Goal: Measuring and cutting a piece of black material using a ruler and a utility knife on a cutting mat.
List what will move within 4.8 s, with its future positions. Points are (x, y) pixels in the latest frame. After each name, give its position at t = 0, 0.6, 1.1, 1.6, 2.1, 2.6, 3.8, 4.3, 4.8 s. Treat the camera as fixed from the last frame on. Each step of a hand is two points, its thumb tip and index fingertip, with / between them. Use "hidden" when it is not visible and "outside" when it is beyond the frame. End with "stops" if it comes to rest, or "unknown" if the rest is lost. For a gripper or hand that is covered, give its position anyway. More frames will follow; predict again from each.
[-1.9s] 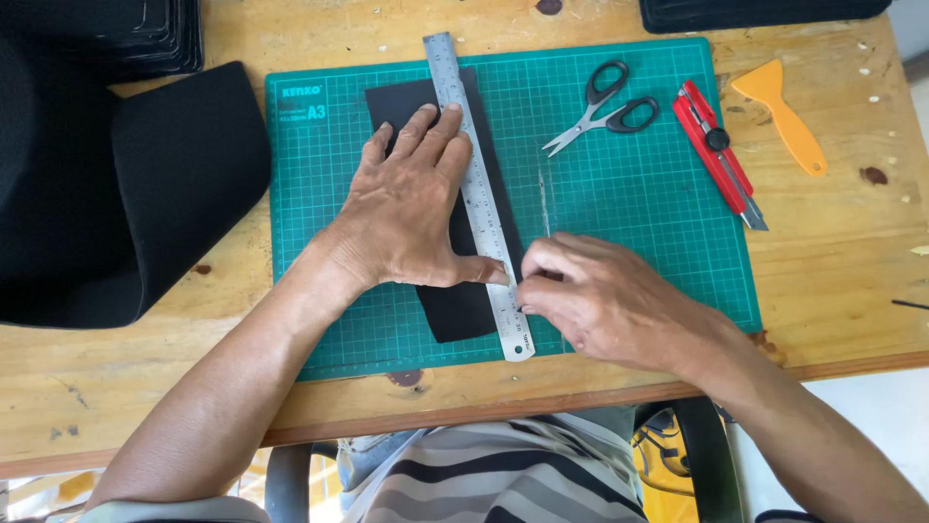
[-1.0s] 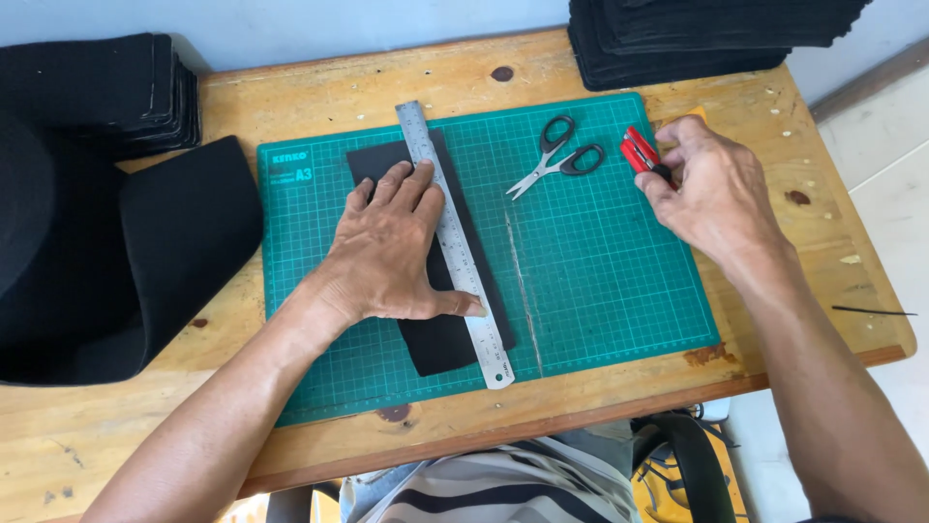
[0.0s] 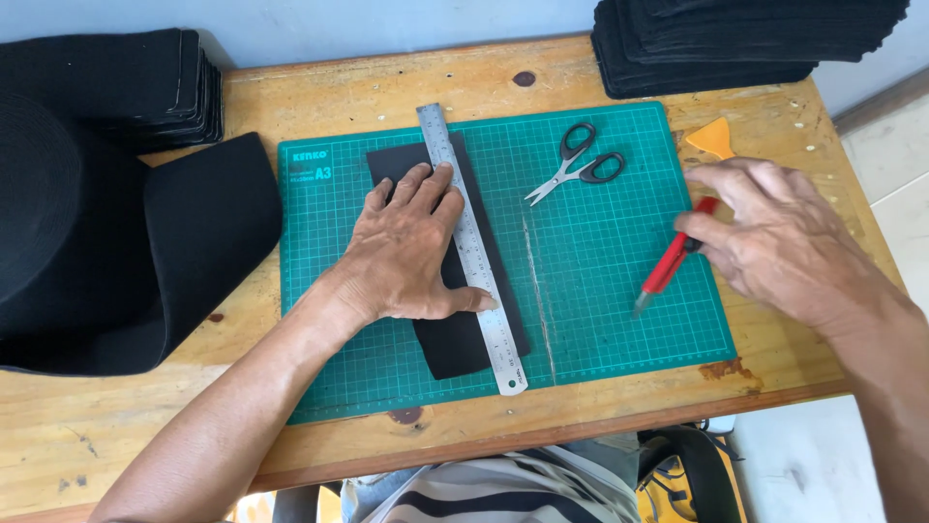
red utility knife: (674, 256) (586, 218) (486, 187) (480, 186) (477, 189) (475, 186) (466, 184) (461, 185) (461, 203)
right hand: (709, 255)/(682, 229) (584, 271)/(581, 174) (490, 213)/(489, 156) (484, 207)/(484, 156) (476, 207)/(480, 153) (478, 206)/(484, 150) (466, 208)/(468, 148) (466, 221)/(463, 151) (479, 236)/(468, 167)

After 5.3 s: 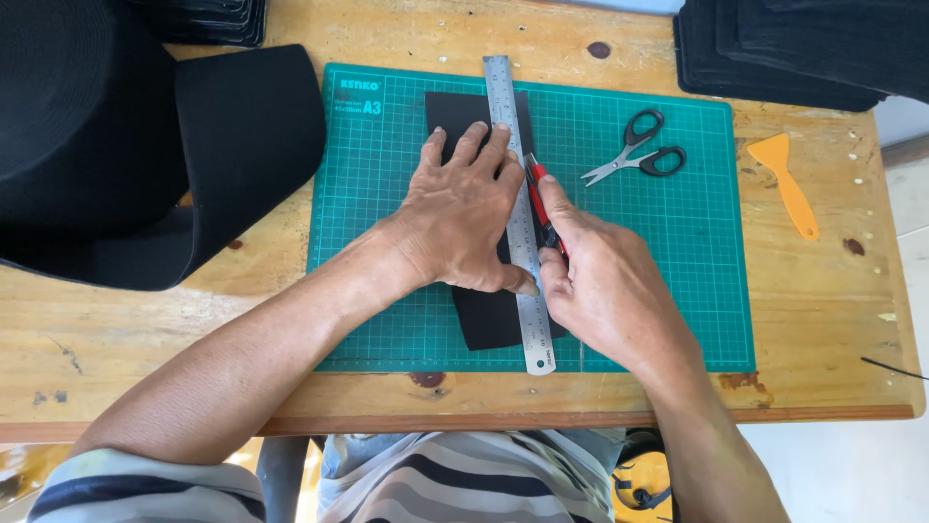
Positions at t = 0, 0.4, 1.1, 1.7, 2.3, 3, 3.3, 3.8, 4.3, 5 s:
red utility knife: (546, 218) (554, 260) (568, 344) (571, 401) (618, 285) (546, 147) (536, 153) (538, 192) (554, 278) (574, 404)
right hand: (545, 256)/(544, 173) (554, 299)/(553, 214) (570, 387)/(562, 301) (583, 454)/(572, 362) (607, 337)/(622, 247) (536, 174)/(549, 112) (535, 194)/(541, 116) (544, 231)/(539, 154) (559, 327)/(551, 241) (589, 465)/(573, 364)

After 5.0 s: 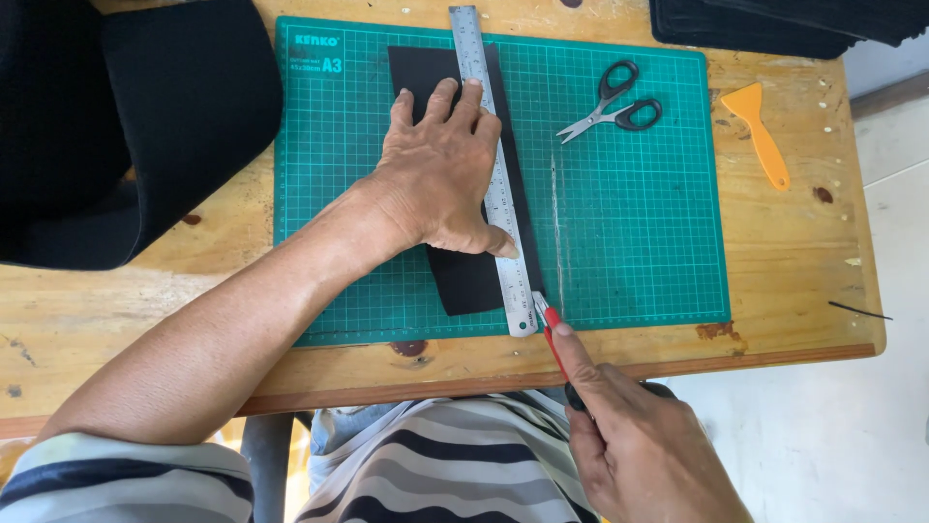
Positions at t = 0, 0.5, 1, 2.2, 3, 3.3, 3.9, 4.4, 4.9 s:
red utility knife: (562, 359) (590, 204) (515, 99) (536, 249) (581, 101) (551, 86) (567, 54) (509, 83) (507, 88)
thin black strip: hidden hidden hidden hidden (521, 176) (528, 170) (575, 144) (576, 241) (576, 241)
right hand: (579, 416)/(559, 319) (580, 246)/(592, 154) (511, 134)/(516, 62) (546, 300)/(536, 213) (532, 157)/(555, 160) (536, 140)/(539, 132) (576, 104)/(579, 102) (510, 104)/(511, 44) (509, 117)/(511, 55)

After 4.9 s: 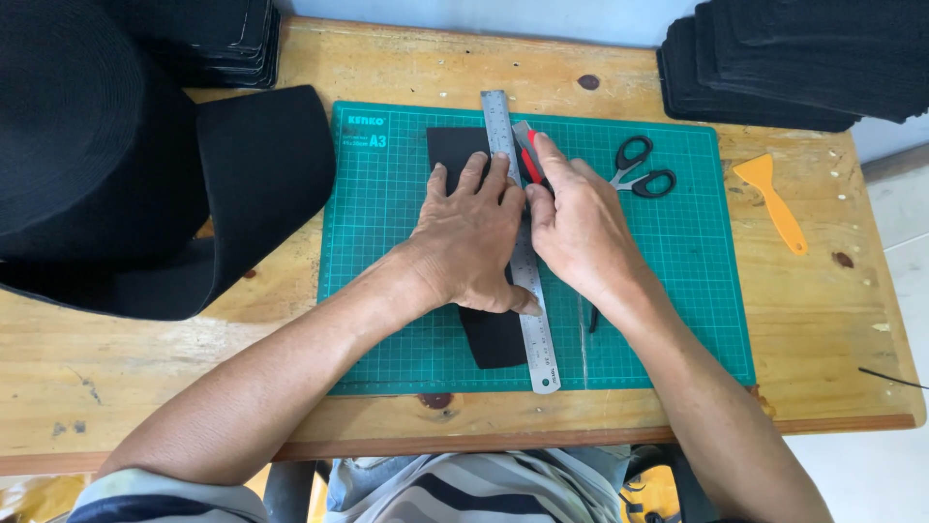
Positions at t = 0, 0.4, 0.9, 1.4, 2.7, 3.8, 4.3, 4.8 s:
red utility knife: (533, 163) (532, 161) (528, 162) (526, 163) (525, 98) (535, 163) (525, 161) (578, 143)
thin black strip: (594, 317) (594, 317) (594, 317) (594, 317) (557, 234) hidden hidden (555, 232)
right hand: (534, 187)/(536, 135) (531, 183)/(536, 129) (530, 188)/(531, 129) (532, 194)/(528, 130) (528, 147)/(542, 136) (528, 180)/(535, 126) (523, 185)/(522, 128) (551, 190)/(585, 165)

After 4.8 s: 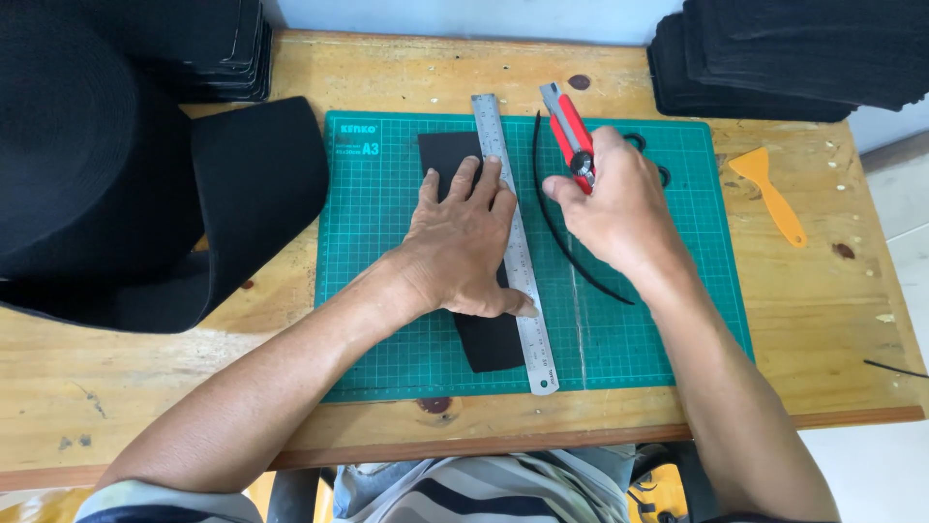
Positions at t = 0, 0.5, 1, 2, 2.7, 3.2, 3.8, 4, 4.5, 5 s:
red utility knife: (570, 138) (573, 214) (835, 248) outside (772, 273) stops
steel ruler: (517, 244) (518, 244) (516, 244) (516, 245) (516, 245) (539, 241) (531, 239) (540, 220) (501, 186) (348, 355)
thin black strip: (552, 228) (600, 279) (813, 285) hidden hidden hidden hidden hidden hidden hidden
left hand: (535, 311)/(505, 195) (536, 313)/(504, 191) (530, 312)/(505, 182) (449, 209)/(419, 111) (452, 203)/(420, 146) (444, 207)/(422, 152) (448, 211)/(432, 176) (454, 177)/(431, 168) (501, 192)/(520, 175) (413, 339)/(405, 342)
right hand: (546, 186)/(580, 161) (588, 248)/(605, 238) (807, 280)/(839, 281) (926, 369)/outside (577, 284)/(596, 231) (542, 270)/(553, 223) (546, 264)/(547, 266) (538, 245)/(545, 251) (509, 282)/(510, 276) (563, 254)/(557, 247)

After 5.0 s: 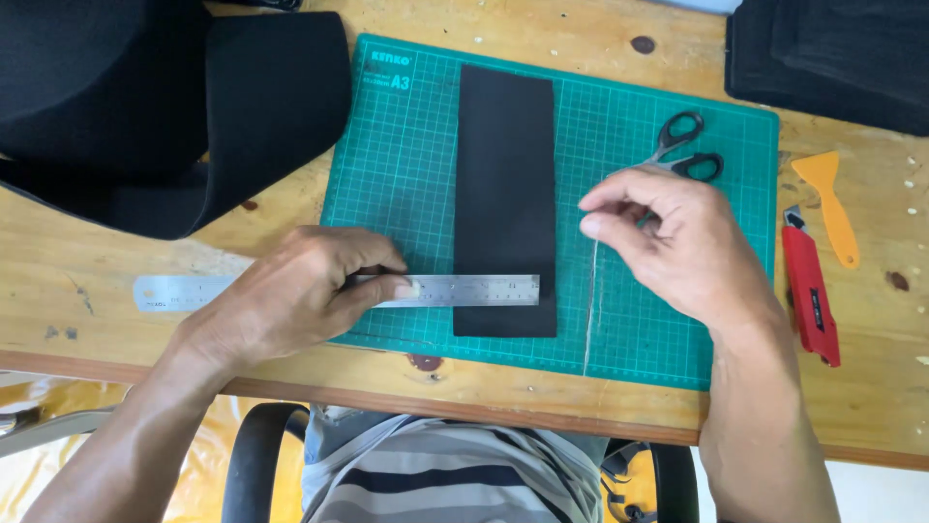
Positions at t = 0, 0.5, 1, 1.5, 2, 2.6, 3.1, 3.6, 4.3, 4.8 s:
steel ruler: (338, 292) (354, 306) (355, 316) (354, 319) (355, 322) (319, 249) (313, 257) (308, 255) (364, 249) (409, 220)
black rectangular piece of material: (505, 203) (505, 203) (505, 203) (505, 203) (505, 203) (505, 203) (508, 205) (506, 235) (475, 181) (475, 181)
left hand: (409, 287)/(400, 290) (419, 307)/(410, 304) (422, 310)/(415, 314) (424, 317)/(412, 318) (425, 316)/(408, 317) (349, 229)/(352, 225) (347, 232)/(347, 225) (335, 227)/(335, 225) (401, 233)/(414, 220) (437, 213)/(448, 207)
right hand: (585, 225)/(580, 216) (539, 291)/(530, 285) (540, 308)/(541, 308) (540, 312)/(540, 310) (541, 312)/(541, 310) (544, 124)/(557, 78) (509, 139)/(522, 60) (601, 133)/(593, 130) (606, 216)/(616, 206) (586, 192)/(570, 195)

